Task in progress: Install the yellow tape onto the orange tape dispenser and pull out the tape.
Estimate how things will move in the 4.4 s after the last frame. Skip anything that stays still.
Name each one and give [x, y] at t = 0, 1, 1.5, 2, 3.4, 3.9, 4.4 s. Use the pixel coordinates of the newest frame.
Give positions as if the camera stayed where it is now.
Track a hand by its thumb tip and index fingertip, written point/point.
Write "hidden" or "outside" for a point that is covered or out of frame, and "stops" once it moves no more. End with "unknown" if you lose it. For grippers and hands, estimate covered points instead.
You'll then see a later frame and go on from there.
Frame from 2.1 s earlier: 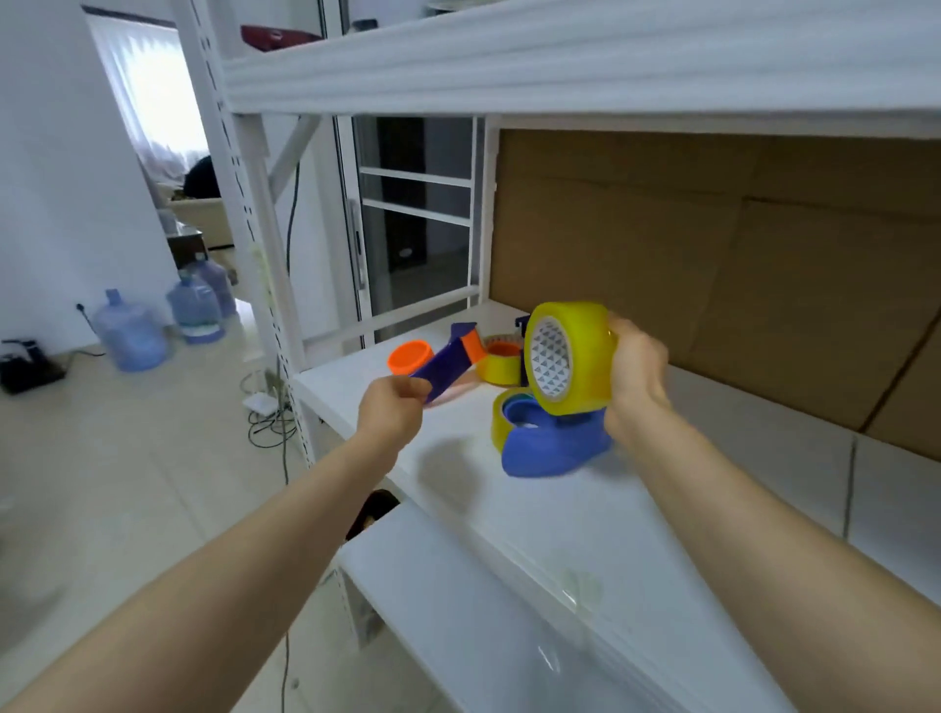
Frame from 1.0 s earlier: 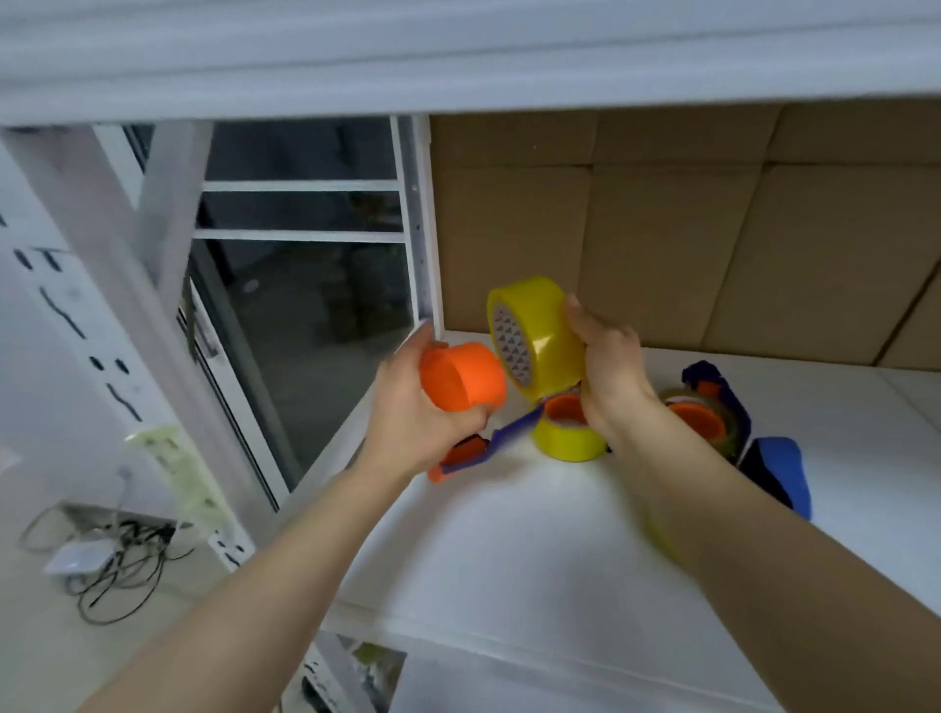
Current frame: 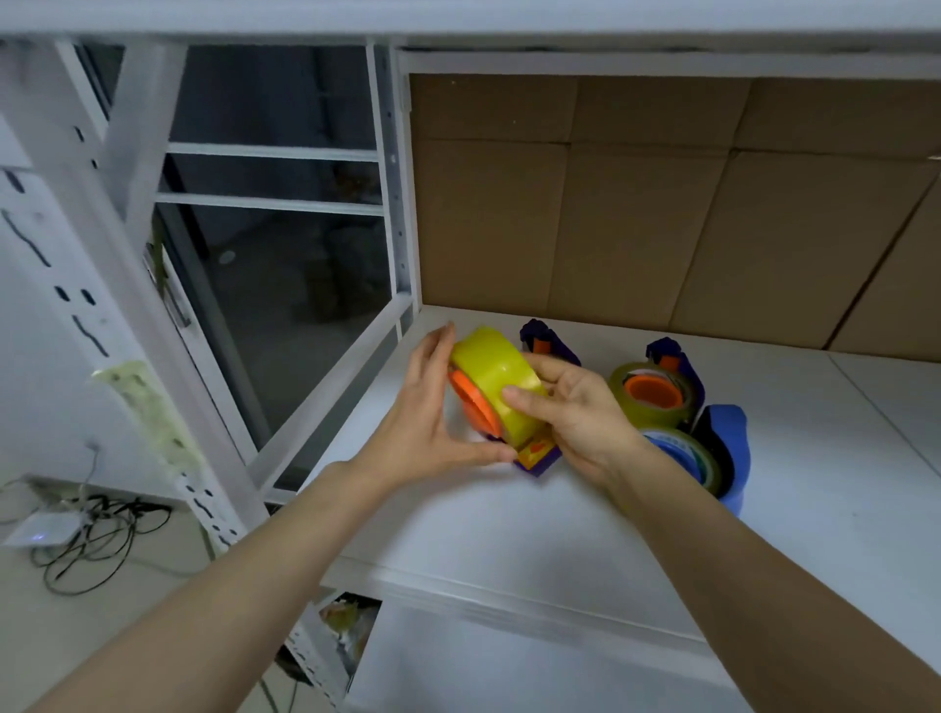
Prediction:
yellow tape roll: [497, 385] [445, 457] [468, 466] [486, 454] [490, 446] stops
orange and navy tape dispenser: [503, 426] [468, 431] [506, 446] [522, 449] [495, 375] stops
left hand: [513, 454]/[455, 323] [492, 495]/[466, 474] [498, 507]/[487, 479] [476, 452]/[449, 430] [478, 430]/[486, 430] [478, 433]/[487, 432] [475, 423]/[483, 427]
right hand: [503, 394]/[492, 365] [541, 454]/[516, 434] [531, 446]/[527, 409] [515, 451]/[515, 449] [493, 440]/[489, 429] [486, 446]/[484, 425] [488, 442]/[505, 418]

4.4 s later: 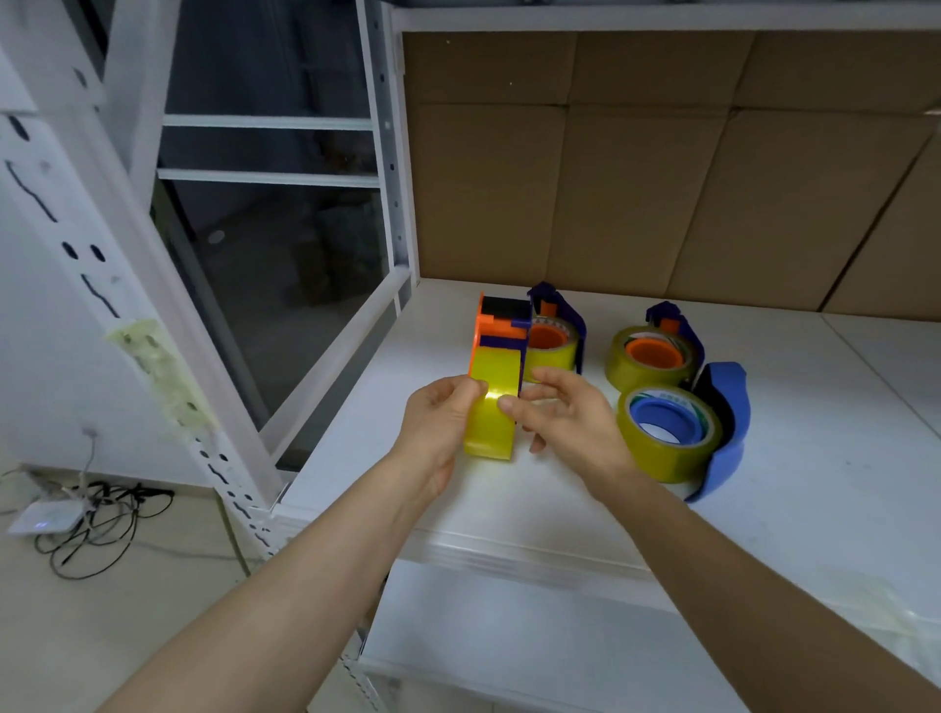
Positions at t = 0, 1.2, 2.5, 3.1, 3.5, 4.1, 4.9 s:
yellow tape roll: [494, 403] [491, 412] [529, 403] [576, 374] [573, 421] [513, 387] [504, 413]
orange and navy tape dispenser: [501, 331] [488, 329] [511, 341] [463, 304] [492, 332] [465, 306] [483, 357]
left hand: [484, 382]/[492, 386] [486, 376]/[494, 389] [538, 409]/[528, 381] [486, 355]/[477, 335] [497, 379]/[503, 358] [520, 386]/[474, 335] [496, 393]/[496, 372]
right hand: [498, 400]/[513, 377] [491, 363]/[491, 358] [513, 374]/[533, 387] [557, 360]/[564, 352] [603, 294]/[601, 364] [599, 296]/[584, 333] [526, 402]/[519, 376]

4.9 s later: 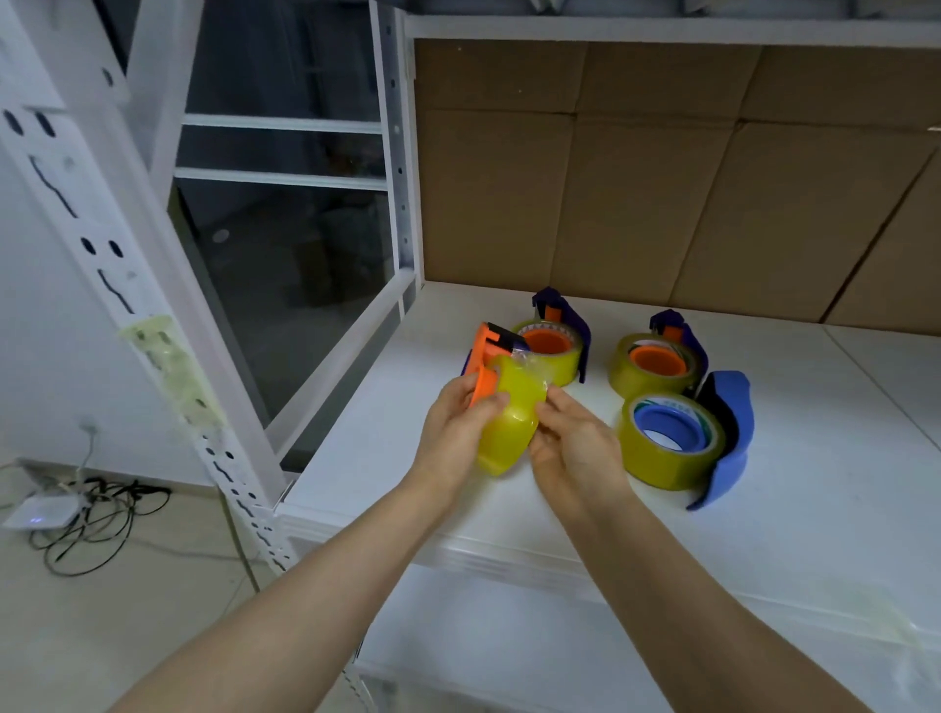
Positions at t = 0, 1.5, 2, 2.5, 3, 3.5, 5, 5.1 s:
yellow tape roll: [509, 416] [495, 420] [488, 426] [487, 428] [482, 429] [467, 433] stops
orange and navy tape dispenser: [490, 360] [530, 391] [527, 400] [527, 415] [526, 417] [517, 411] [515, 408] [514, 404]
left hand: [502, 396]/[501, 375] [507, 390]/[498, 406] [494, 367]/[474, 417] [492, 375]/[487, 403] [469, 377]/[471, 389] [436, 360]/[440, 394] [427, 371]/[437, 405] [423, 367]/[435, 399]
right hand: [531, 405]/[525, 380] [543, 362]/[547, 366] [540, 361]/[546, 368] [543, 379]/[546, 390] [553, 366]/[558, 374] [547, 382]/[558, 387] [534, 372]/[525, 381] [532, 357]/[516, 376]

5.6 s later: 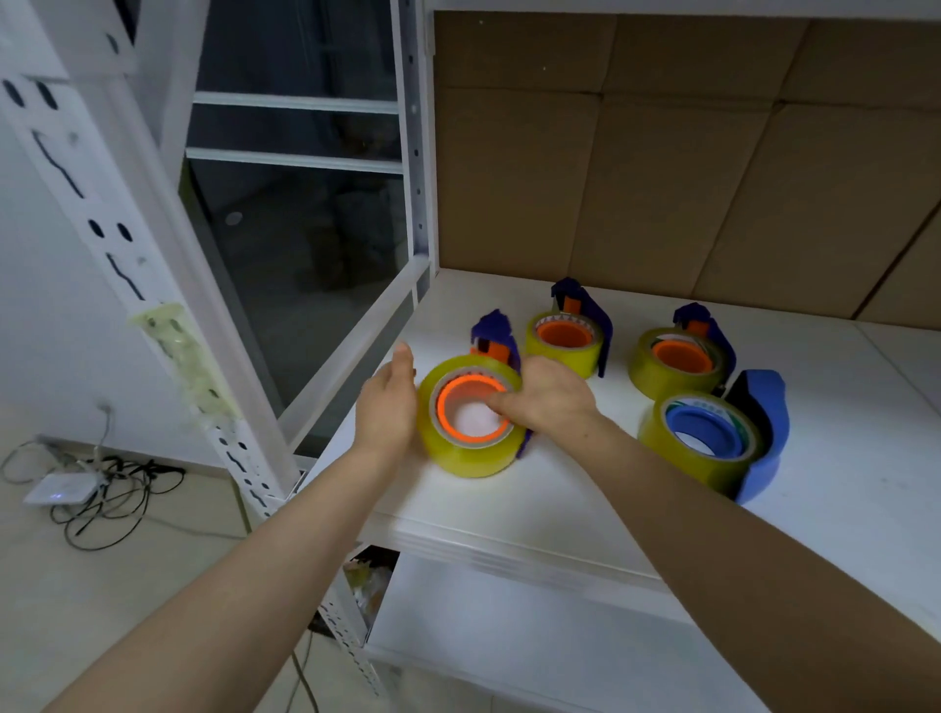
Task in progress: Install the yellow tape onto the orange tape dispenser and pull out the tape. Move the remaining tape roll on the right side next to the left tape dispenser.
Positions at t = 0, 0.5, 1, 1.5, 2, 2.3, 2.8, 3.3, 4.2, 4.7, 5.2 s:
yellow tape roll: [472, 416] [473, 430] [430, 413] [423, 408] stops
orange and navy tape dispenser: [496, 360] [485, 389] [461, 376] [457, 366] stops
navy dispenser with yellow tape: [568, 337] [561, 336] [482, 323] stops
navy dispenser with olive-yellow tape: [682, 356] [682, 356] [682, 356] [682, 356] [686, 360] [614, 346] [568, 341] stops
blue dispenser with tape: [718, 437] [718, 437] [718, 437] [725, 435] [636, 443] [598, 435] [594, 434] stops
left hand: [400, 340]/[433, 363] [525, 460]/[454, 355] [491, 439]/[428, 330] [778, 513]/[716, 419] [637, 484]/[608, 460] [602, 481]/[572, 455] [639, 427]/[614, 396] outside outside outside outside
right hand: [487, 398]/[516, 398] [568, 383]/[573, 335] [491, 348]/[492, 294] [729, 429]/[775, 398] [691, 362]/[721, 357] [607, 358]/[630, 351] [651, 333]/[684, 318] outside outside outside outside

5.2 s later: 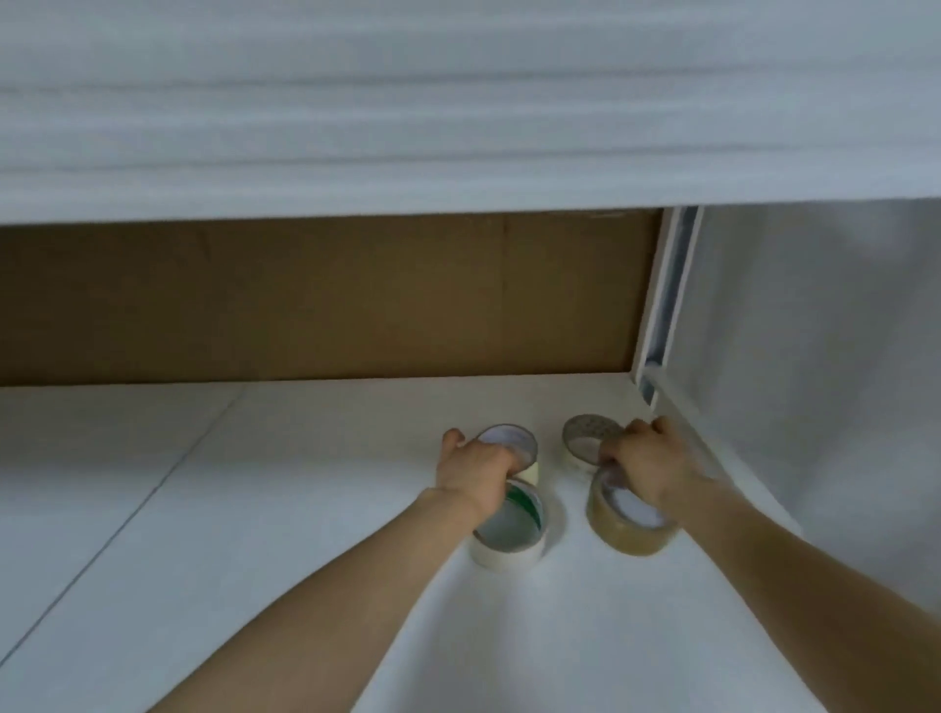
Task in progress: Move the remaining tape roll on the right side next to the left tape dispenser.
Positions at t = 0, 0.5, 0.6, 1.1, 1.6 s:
white tape roll with green core: [509, 523] outside outside outside outside
pale yellow tape roll: [507, 453] [39, 504] outside outside outside
brown tape roll: [632, 510] [176, 535] [72, 561] outside outside
clear tape roll with patterned core: [593, 442] [171, 455] [73, 479] outside [23, 431]
left hand: [503, 469]/[512, 468] outside outside outside outside
right hand: [603, 462]/[602, 459] [142, 498]/[152, 495] [34, 528]/[43, 523] outside outside/[3, 419]

